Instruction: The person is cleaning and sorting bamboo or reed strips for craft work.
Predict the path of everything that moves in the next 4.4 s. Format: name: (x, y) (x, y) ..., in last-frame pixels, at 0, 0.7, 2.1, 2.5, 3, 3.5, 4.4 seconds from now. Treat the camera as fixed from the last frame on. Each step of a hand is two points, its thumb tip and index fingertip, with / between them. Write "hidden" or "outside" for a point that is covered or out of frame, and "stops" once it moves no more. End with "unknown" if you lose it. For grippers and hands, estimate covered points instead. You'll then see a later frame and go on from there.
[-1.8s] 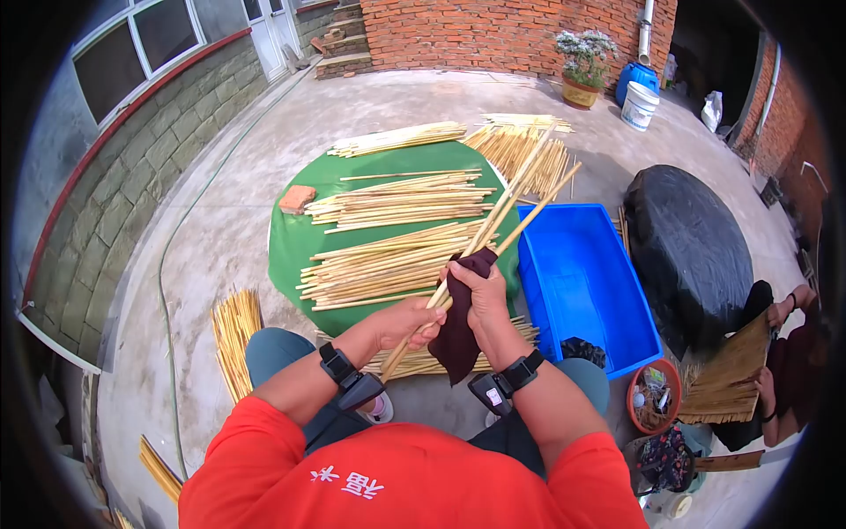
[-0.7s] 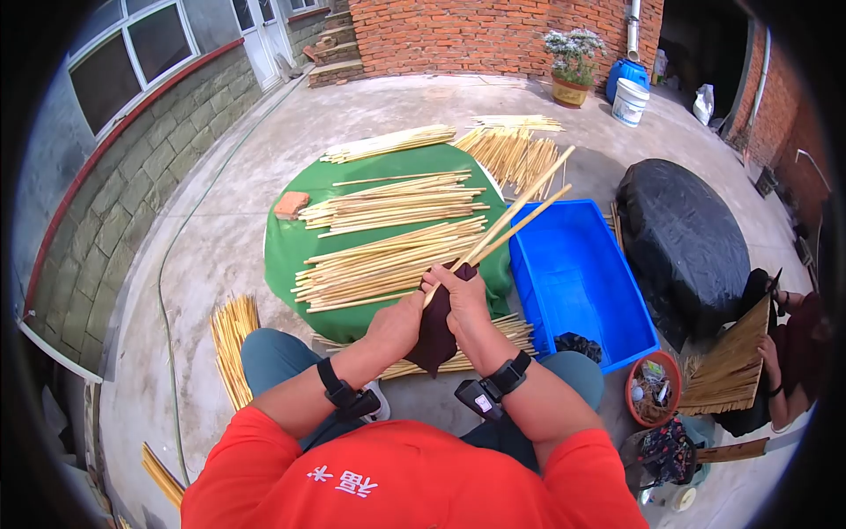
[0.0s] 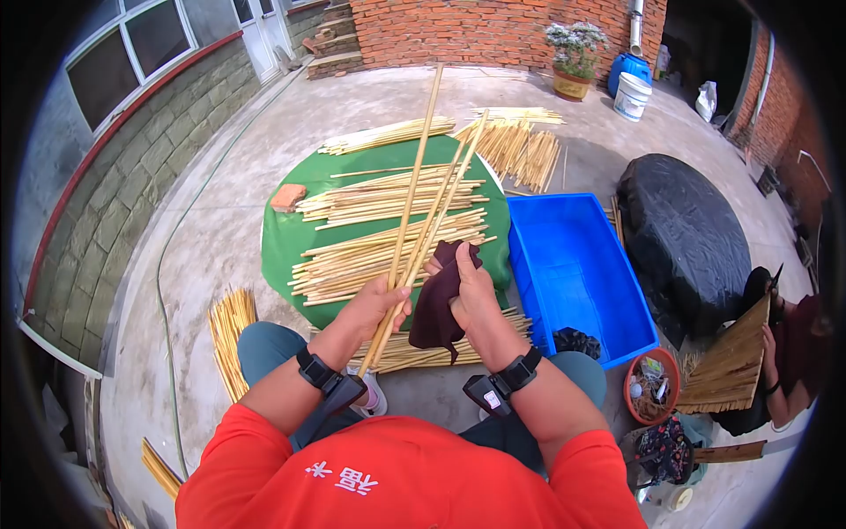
dark maroon cloth: (440, 302) (530, 264) (415, 312) (419, 299) (417, 282) (422, 288) (548, 214)
small bunch of reed stalks: (418, 231) (398, 295) (377, 237) hidden hidden hidden hidden
bunch of reed stalks, one pinkish: hidden hidden hidden hidden (381, 202) (386, 163) (440, 299)
left hand: (408, 285)/(409, 287) (308, 374)/(304, 367) (328, 263)/(330, 249) (349, 232)/(353, 225) (357, 221)/(360, 217) (355, 207)/(347, 200) (371, 375)/(366, 374)
right hand: (462, 240)/(449, 248) (566, 205)/(567, 209) (408, 332)/(414, 314) (411, 321)/(412, 298) (407, 296)/(415, 278) (422, 254)/(435, 253) (538, 204)/(556, 202)

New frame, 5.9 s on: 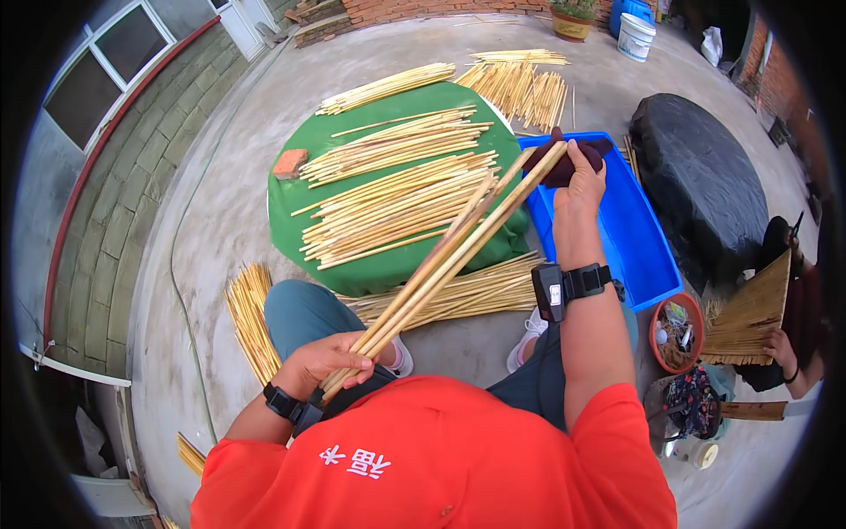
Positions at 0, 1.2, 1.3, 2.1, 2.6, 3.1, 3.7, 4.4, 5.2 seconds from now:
dark maroon cloth: (558, 161) (451, 222) (449, 221) (434, 214) (434, 213) (444, 203) (471, 212) (499, 176) (598, 160)
bunch of reed stalks, one pinkish: (447, 258) (381, 169) (382, 172) (381, 166) (381, 166) hidden hidden hidden hidden
bunch of pale reed stalks: hidden hidden hidden (389, 162) (393, 169) (394, 126) (491, 188) (352, 198) (401, 206)
left hand: (372, 362)/(377, 358) (348, 212)/(352, 194) (350, 217)/(356, 199) (353, 174)/(356, 160) (353, 175)/(357, 169) (356, 152)/(348, 146) (445, 230)/(445, 209) (344, 288)/(340, 282) (318, 333)/(318, 315)
right hand: (569, 138)/(583, 140) (451, 220)/(460, 204) (445, 221)/(454, 207) (431, 223)/(439, 211) (430, 223)/(437, 211) (473, 161)/(455, 173) (457, 184)/(483, 165) (533, 141)/(503, 139) (609, 136)/(616, 139)

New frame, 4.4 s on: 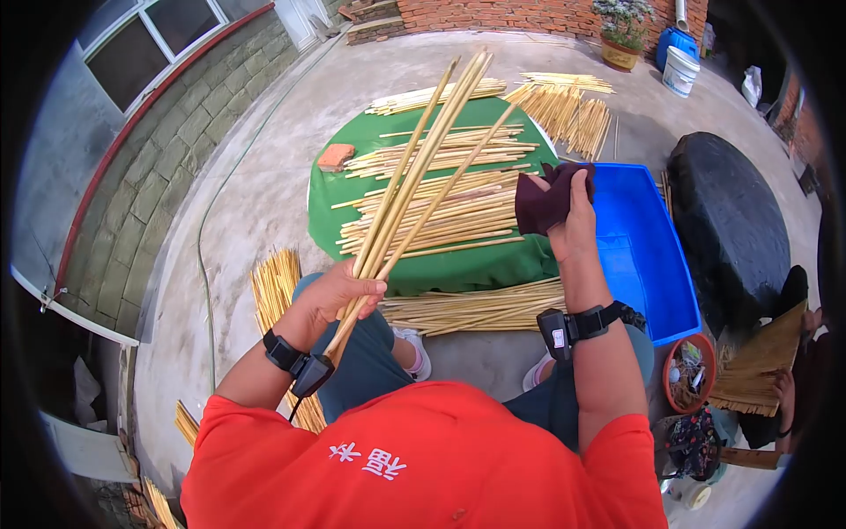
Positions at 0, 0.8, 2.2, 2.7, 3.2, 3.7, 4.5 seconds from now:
dark maroon cloth: (547, 197) (640, 193) (470, 262) (467, 259) (466, 248) (472, 252) (492, 219)
bunch of pale reed stalks: (407, 198) (451, 212) (440, 179) (439, 186) hidden hidden hidden
bunch of pale reed stalks: hidden hidden hidden hidden (439, 166) (437, 166) (457, 127)
left hand: (386, 284)/(383, 277) (352, 324)/(354, 307) (401, 198)/(407, 181) (426, 186)/(429, 178) (404, 167)/(409, 160) (402, 172)/(408, 166) (418, 151)/(412, 142)
right hand: (584, 167)/(555, 162) (652, 171)/(658, 175) (463, 280)/(464, 258) (459, 280)/(460, 258) (457, 267)/(462, 246) (461, 271)/(467, 246) (517, 191)/(504, 198)

